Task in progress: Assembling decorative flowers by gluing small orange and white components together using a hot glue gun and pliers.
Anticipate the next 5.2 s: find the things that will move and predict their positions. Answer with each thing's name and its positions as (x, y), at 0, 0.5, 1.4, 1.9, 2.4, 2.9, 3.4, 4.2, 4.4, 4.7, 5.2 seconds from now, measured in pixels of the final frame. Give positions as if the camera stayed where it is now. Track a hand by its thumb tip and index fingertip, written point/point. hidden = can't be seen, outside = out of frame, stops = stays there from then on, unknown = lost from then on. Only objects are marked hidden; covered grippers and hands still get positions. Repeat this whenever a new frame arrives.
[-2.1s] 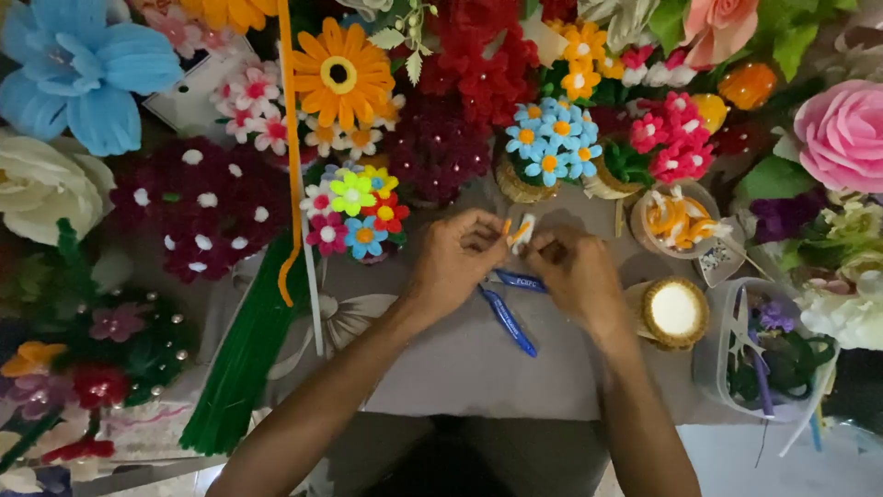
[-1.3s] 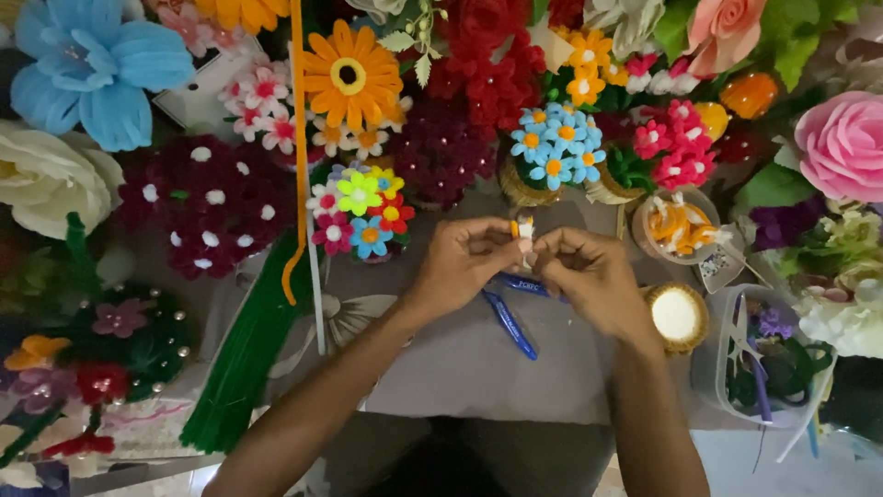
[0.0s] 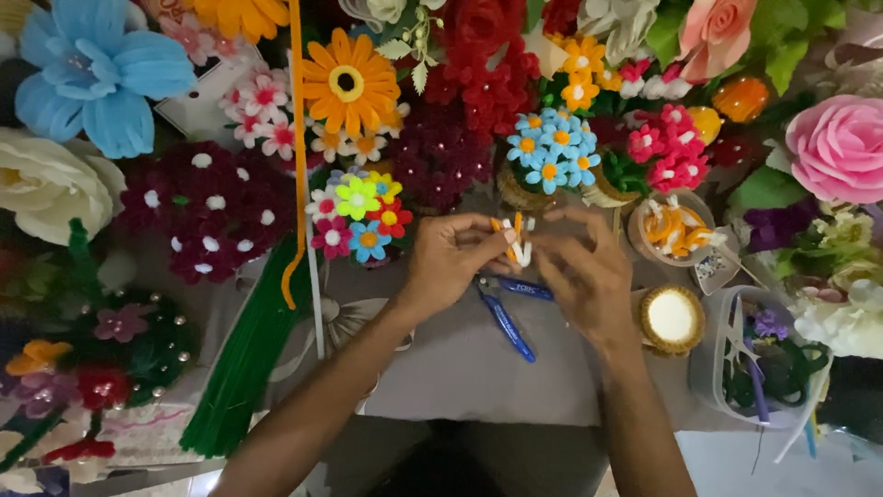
orange and white pipe cleaner piece: (513, 237) (517, 241) (510, 230) (507, 228) (506, 237) (514, 244) (510, 245) (516, 247) (522, 261) (524, 266) (525, 256)
short white pipe cleaner piece: (526, 248) (540, 228) (525, 240) (515, 246) (516, 239) (525, 239) (534, 255) (556, 247) (556, 240) (544, 251) (536, 255)
left hand: (518, 238)/(518, 232) (525, 250)/(526, 251) (515, 234)/(515, 219) (513, 224)/(513, 230) (511, 227)/(512, 232) (522, 233)/(521, 236) (520, 236)/(519, 241) (525, 239)/(527, 240) (530, 255)/(532, 259) (534, 261)/(536, 262) (530, 247)/(533, 242)
right hand: (535, 241)/(528, 237) (550, 235)/(548, 229) (521, 252)/(520, 248) (516, 258)/(525, 266) (517, 256)/(529, 262) (521, 259)/(530, 257) (537, 252)/(541, 251) (558, 246)/(553, 224) (564, 245)/(563, 233) (552, 246)/(549, 241) (542, 251)/(542, 246)

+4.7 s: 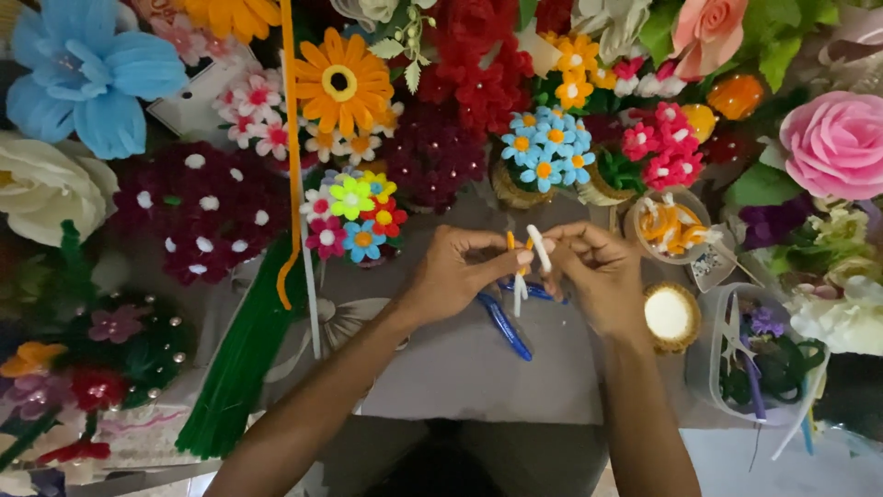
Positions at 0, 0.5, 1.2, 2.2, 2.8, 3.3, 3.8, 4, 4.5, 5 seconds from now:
orange and white pipe cleaner piece: (519, 264) (519, 254) (507, 241) (531, 262) (537, 252) (541, 245) (535, 240) (535, 240) (519, 249) (519, 250)
short white pipe cleaner piece: (539, 248) (531, 252) (506, 262) (528, 283) hidden hidden hidden hidden hidden hidden
left hand: (529, 259)/(530, 260) (524, 244)/(527, 239) (504, 223)/(506, 218) (539, 265)/(538, 251) (534, 273)/(536, 255) (532, 264)/(535, 246) (525, 255)/(524, 236) (523, 252)/(521, 237) (520, 257)/(521, 246) (519, 258)/(523, 250)
right hand: (546, 244)/(544, 239) (537, 249)/(537, 243) (514, 259)/(517, 249) (542, 233)/(540, 220) (554, 228)/(550, 219) (563, 224)/(558, 218) (559, 223)/(559, 215) (558, 223)/(560, 215) (523, 250)/(509, 244) (529, 259)/(522, 254)

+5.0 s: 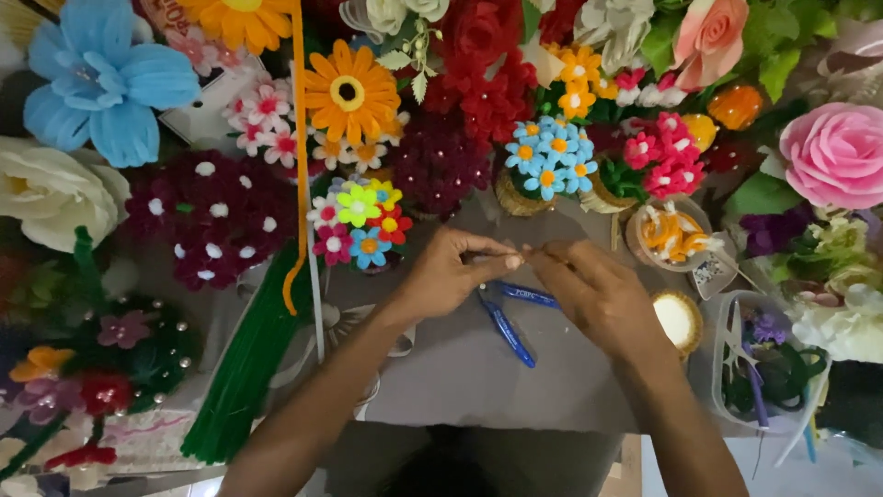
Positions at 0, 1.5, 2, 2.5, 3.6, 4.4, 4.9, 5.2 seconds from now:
orange and white pipe cleaner piece: (521, 257) (544, 259) (522, 283) (548, 253) (528, 230) (520, 235) stops
left hand: (522, 265)/(525, 256) (518, 261)/(519, 264) (521, 278)/(526, 282) (528, 265)/(522, 269) (526, 249)/(526, 232) (523, 245)/(525, 236) (516, 242)/(525, 233) (520, 255)/(523, 240)
right hand: (532, 266)/(525, 260) (534, 270)/(531, 262) (539, 277)/(529, 272) (538, 270)/(555, 271) (518, 266)/(518, 261) stops

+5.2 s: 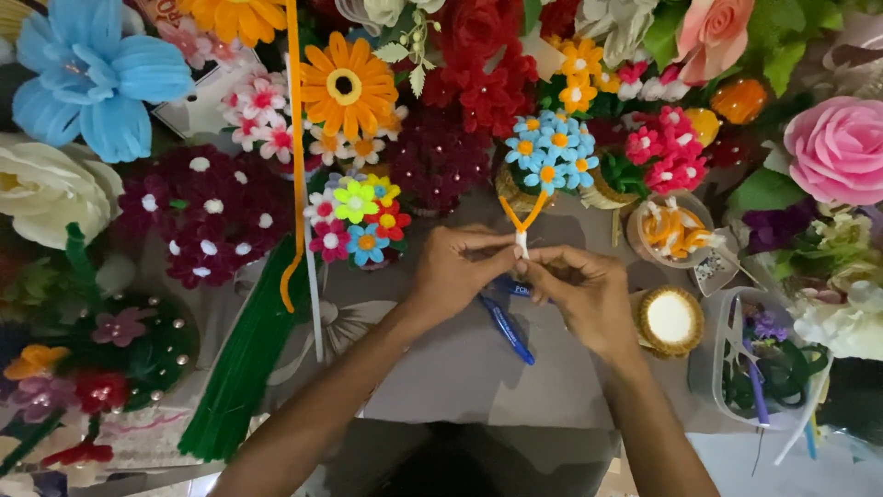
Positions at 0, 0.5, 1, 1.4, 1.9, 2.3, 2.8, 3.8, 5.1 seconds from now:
orange and white pipe cleaner piece: (521, 231) (512, 229) (513, 231) (516, 237) (519, 237) (517, 237) (518, 235) (519, 242) (535, 251)
short white pipe cleaner piece: (521, 244) (514, 242) (516, 245) (518, 253) (520, 260) (518, 260) (518, 256) (508, 270) (527, 260)
left hand: (520, 251)/(523, 236) (515, 251)/(519, 231) (516, 251)/(520, 236) (519, 248)/(517, 240) (521, 236)/(522, 231) (524, 237)/(522, 231) (528, 239)/(525, 231) (518, 245)/(521, 238) (528, 274)/(529, 265)
right hand: (521, 267)/(524, 259) (517, 257)/(516, 258) (518, 262)/(516, 263) (520, 266)/(518, 267) (526, 262)/(523, 271) (528, 269)/(521, 268) (513, 271)/(509, 274) (522, 257)/(526, 249) (537, 248)/(528, 249)

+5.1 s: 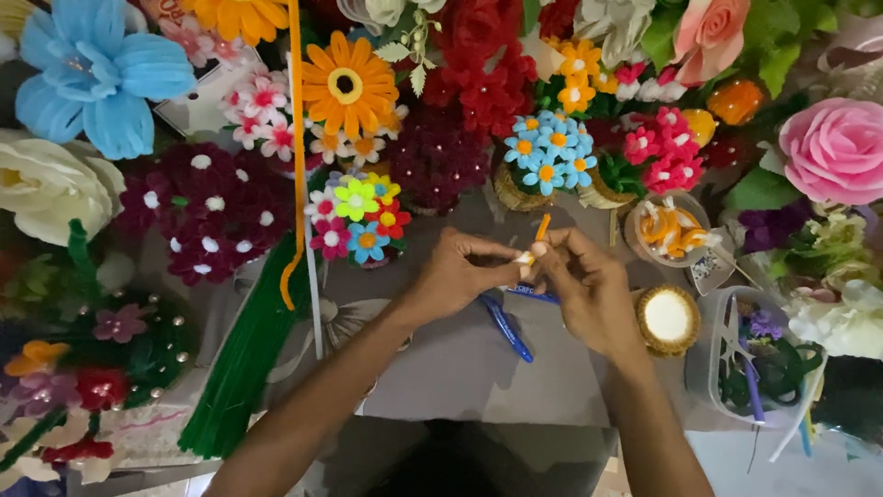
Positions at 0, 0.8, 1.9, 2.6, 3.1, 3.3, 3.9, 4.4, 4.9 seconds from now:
orange and white pipe cleaner piece: (533, 250) (531, 236) (503, 244) (514, 229) (513, 230) (510, 238) (514, 299) (514, 287) (523, 268)
short white pipe cleaner piece: (524, 258) (520, 244) (495, 246) (514, 224) (511, 226) (510, 233) (517, 299) hidden hidden
left hand: (526, 272)/(527, 263) (533, 254)/(535, 249) (522, 256)/(514, 261) (527, 244)/(520, 235) (521, 242)/(518, 234) (512, 254)/(513, 241) (507, 316)/(510, 312) (512, 294)/(514, 293) (521, 267)/(527, 272)
right hand: (535, 246)/(526, 247) (536, 230)/(533, 232) (516, 263)/(520, 246) (513, 264)/(518, 249) (508, 266)/(511, 255) (502, 266)/(514, 255) (524, 315)/(502, 301) (522, 293)/(506, 288) (532, 277)/(518, 264)

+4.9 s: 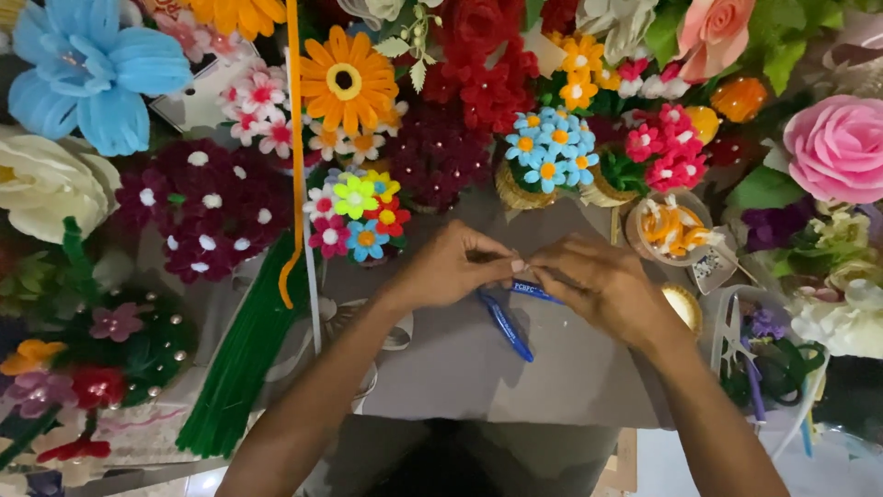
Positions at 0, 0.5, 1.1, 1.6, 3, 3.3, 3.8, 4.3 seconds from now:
orange and white pipe cleaner piece: (524, 266) (526, 262) (532, 247) (532, 243) (535, 296) (528, 315) (512, 258) (528, 235)
short white pipe cleaner piece: hidden hidden (534, 244) (535, 240) (541, 296) (531, 318) (531, 276) (530, 234)
left hand: (522, 266)/(528, 270) (522, 270)/(530, 270) (521, 251)/(534, 249) (521, 247)/(527, 243) (526, 299)/(534, 294) (520, 317)/(527, 316) (502, 258)/(515, 262) (514, 239)/(527, 243)
right hand: (533, 276)/(519, 262) (535, 274)/(531, 271) (537, 257)/(538, 249) (533, 260)/(542, 248) (545, 301)/(537, 297) (538, 308)/(525, 315) (522, 274)/(540, 268) (545, 225)/(537, 233)

